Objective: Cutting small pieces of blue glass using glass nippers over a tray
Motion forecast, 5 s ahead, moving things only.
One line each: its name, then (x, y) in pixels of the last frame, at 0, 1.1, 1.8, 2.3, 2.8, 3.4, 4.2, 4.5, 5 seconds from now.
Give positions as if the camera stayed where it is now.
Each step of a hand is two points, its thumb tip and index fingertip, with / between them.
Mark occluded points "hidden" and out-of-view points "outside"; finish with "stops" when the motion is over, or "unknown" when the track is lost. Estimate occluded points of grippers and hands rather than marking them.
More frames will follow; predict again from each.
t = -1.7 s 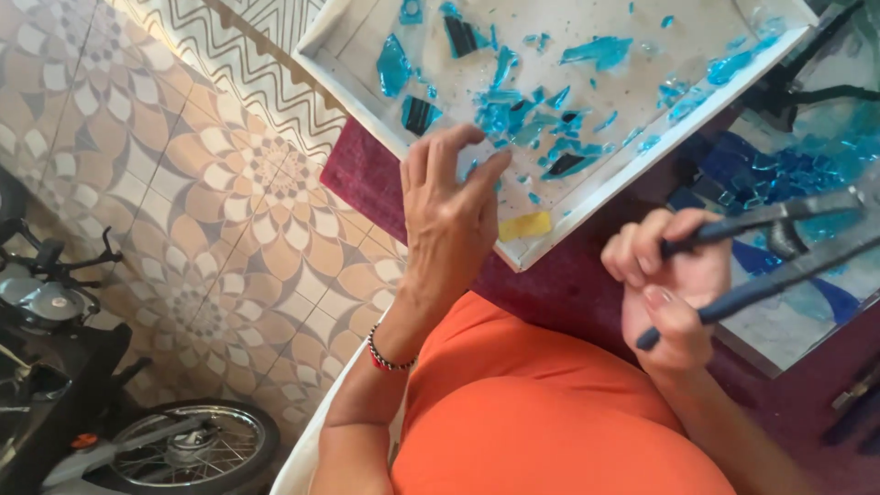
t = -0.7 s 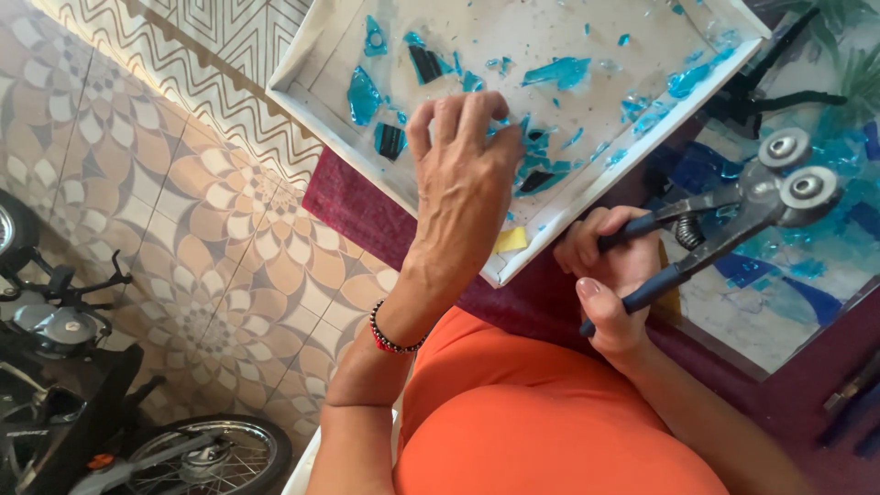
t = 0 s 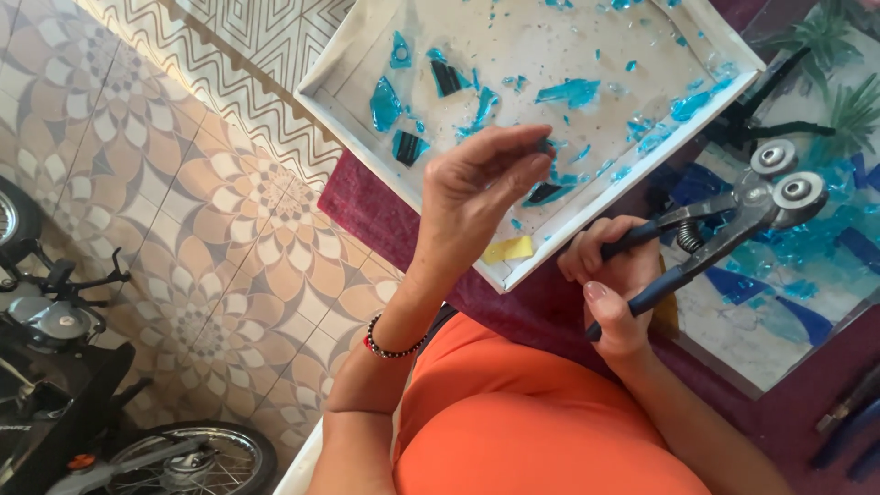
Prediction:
wheeled glass nippers with blue handles: (698, 234) (698, 229) (692, 229) (691, 230) (697, 227) (696, 221) (678, 223) (630, 229) (578, 256)
small dark blue glass piece: hidden (486, 117) (470, 205) (476, 200) (511, 199) (505, 195) (503, 184) (514, 187) (531, 191)
small light blue glass sliver: (546, 146) (529, 93) stops
left hand: (551, 168)/(547, 130) (518, 125)/(507, 140) (485, 225)/(457, 222) (483, 207)/(475, 215) (501, 199)/(511, 176) (508, 205)/(508, 176) (502, 197)/(501, 166) (506, 197)/(518, 176) (527, 194)/(524, 174)
right hand: (586, 283)/(609, 237) (592, 277)/(610, 243) (592, 279)/(610, 243) (591, 280)/(610, 244) (593, 283)/(611, 233) (597, 281)/(610, 232) (599, 295)/(603, 254) (592, 319)/(582, 275) (574, 367)/(537, 307)

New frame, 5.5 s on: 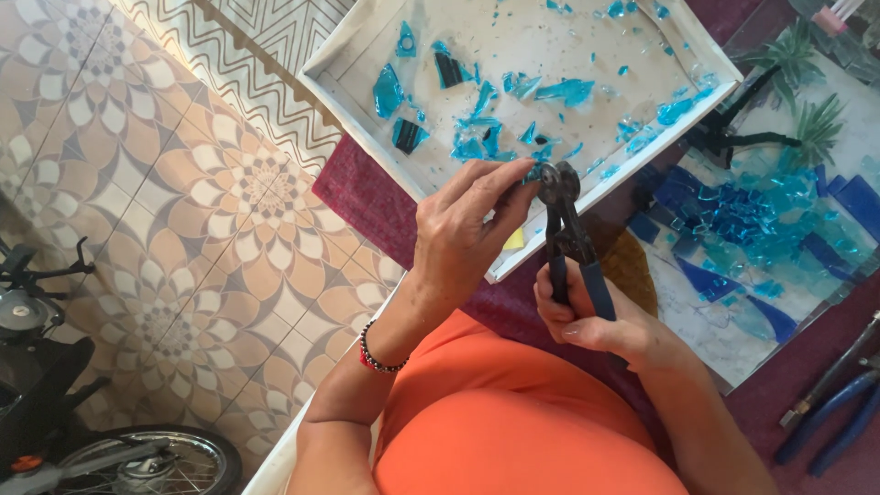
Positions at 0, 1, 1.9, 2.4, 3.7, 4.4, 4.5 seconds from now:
right hand: (562, 342)/(537, 297) (553, 322)/(535, 295) (560, 327)/(536, 296) (558, 322)/(550, 298) (566, 326)/(541, 288) stops

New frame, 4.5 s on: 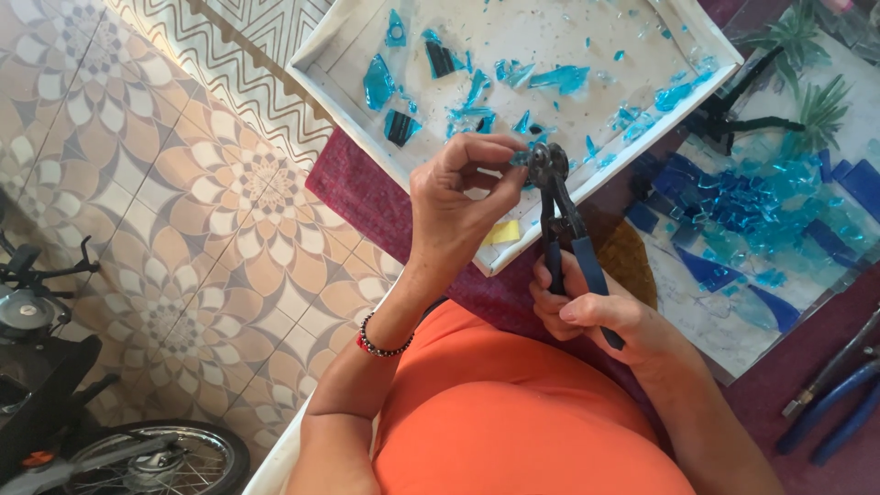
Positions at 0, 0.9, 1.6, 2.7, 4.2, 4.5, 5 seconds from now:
small dark blue glass piece: (523, 158) (527, 167) (523, 166) (511, 167) (529, 168) (536, 171) (538, 170)
left hand: (523, 170)/(515, 154) (523, 178)/(524, 153) (506, 172)/(506, 132) (509, 180)/(508, 146) (535, 186)/(533, 147) (540, 182)/(545, 156) (534, 177)/(546, 154)
right hand: (561, 316)/(534, 278) (562, 317)/(535, 280) (563, 315)/(534, 274) (572, 336)/(535, 291) (561, 341)/(528, 299) (554, 337)/(520, 300) (536, 323)/(512, 296)

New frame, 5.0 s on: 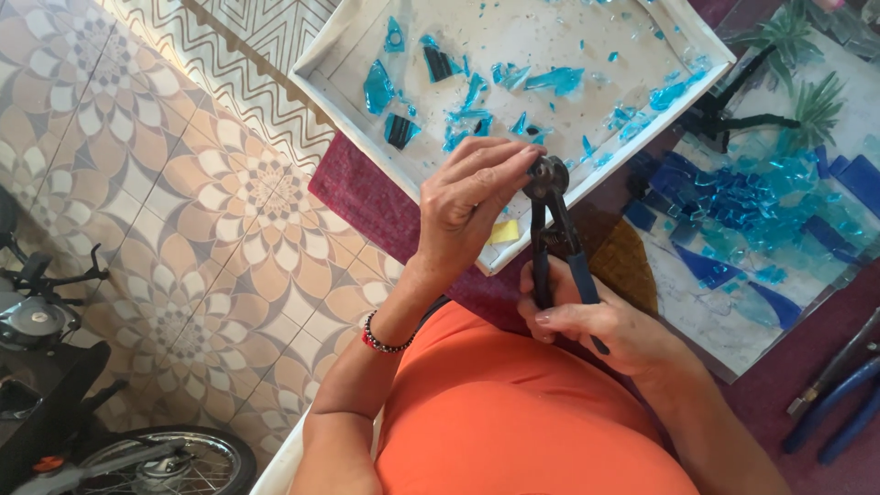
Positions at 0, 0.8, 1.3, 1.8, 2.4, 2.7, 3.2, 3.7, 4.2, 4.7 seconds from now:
wheeled glass nippers with blue handles: (555, 238) (553, 237) (554, 236) (554, 233) (555, 236) (573, 226) (598, 212) (592, 214) (586, 216) (578, 219)
small dark blue glass piece: (532, 168) (528, 165) (528, 165) (527, 161) (516, 145) (516, 136) (527, 145) (533, 141) stops
left hand: (528, 175)/(539, 151) (526, 170)/(535, 150) (525, 170)/(531, 151) (523, 169)/(529, 148) (508, 149)/(514, 117) (503, 143)/(511, 114) (511, 151)/(515, 125) (530, 159)/(527, 136) (530, 155)/(533, 141) (527, 153)/(535, 131)
right hand: (535, 320)/(510, 293) (545, 328)/(514, 296) (547, 323)/(524, 296) (543, 318)/(537, 299) (552, 323)/(530, 297) (560, 316)/(540, 284) (567, 303)/(550, 270) (567, 301)/(552, 266) (564, 303)/(549, 268) (558, 306)/(541, 270)

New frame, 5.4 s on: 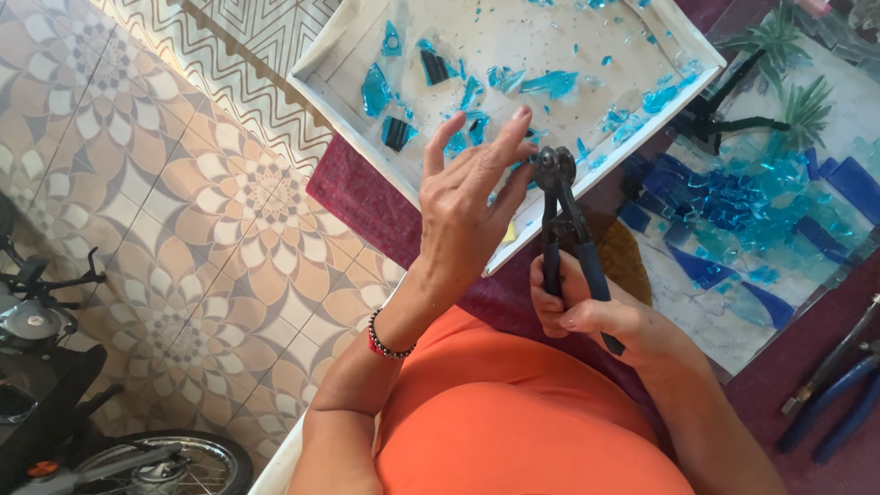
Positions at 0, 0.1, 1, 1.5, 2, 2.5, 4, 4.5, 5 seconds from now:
wheeled glass nippers with blue handles: (567, 230) (565, 230) (562, 226) (641, 213) (775, 250) (628, 188) (648, 172) (655, 170) (650, 175)
small dark blue glass piece: (533, 161) (534, 161) (532, 160) (557, 168) hidden hidden hidden hidden hidden
large pointed blue glass shard: (551, 84) (551, 84) (551, 84) (551, 84) (551, 84) (551, 84) (551, 84) (544, 67) (548, 86)
left hand: (528, 159)/(524, 113) (527, 158)/(527, 115) (528, 162)/(527, 122) (553, 186)/(547, 145) (669, 210)/(724, 201) (511, 182)/(495, 149) (546, 125)/(525, 104) (531, 87)/(532, 27) (552, 112)/(549, 47)
right hand: (556, 323)/(526, 286) (556, 322)/(528, 286) (557, 311)/(537, 285) (612, 314)/(575, 267) (717, 386)/(678, 324) (582, 297)/(568, 234) (591, 266)/(573, 213) (601, 248)/(585, 219) (597, 258)/(581, 225)

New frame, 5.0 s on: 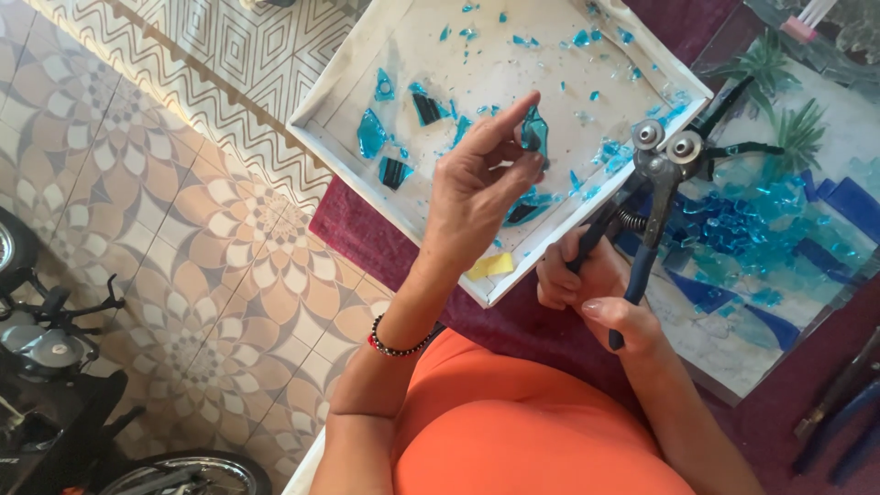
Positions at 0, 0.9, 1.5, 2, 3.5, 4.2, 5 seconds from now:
wheeled glass nippers with blue handles: (637, 220) (591, 240) (582, 240) (581, 238) (573, 244) stops
large pointed blue glass shard: (533, 135) (512, 178) (522, 176) (513, 176) (527, 161) (543, 180) (536, 179)
left hand: (539, 158)/(532, 97) (520, 200)/(499, 143) (528, 194)/(515, 142) (515, 187)/(503, 135) (516, 179)/(513, 139) (535, 196)/(527, 178) (527, 192)/(519, 171)
right hand: (588, 304)/(573, 267) (565, 324)/(551, 291) (552, 321)/(541, 293) (562, 334)/(530, 277) (551, 331)/(531, 287) (556, 340)/(532, 300) (551, 330)/(541, 308)

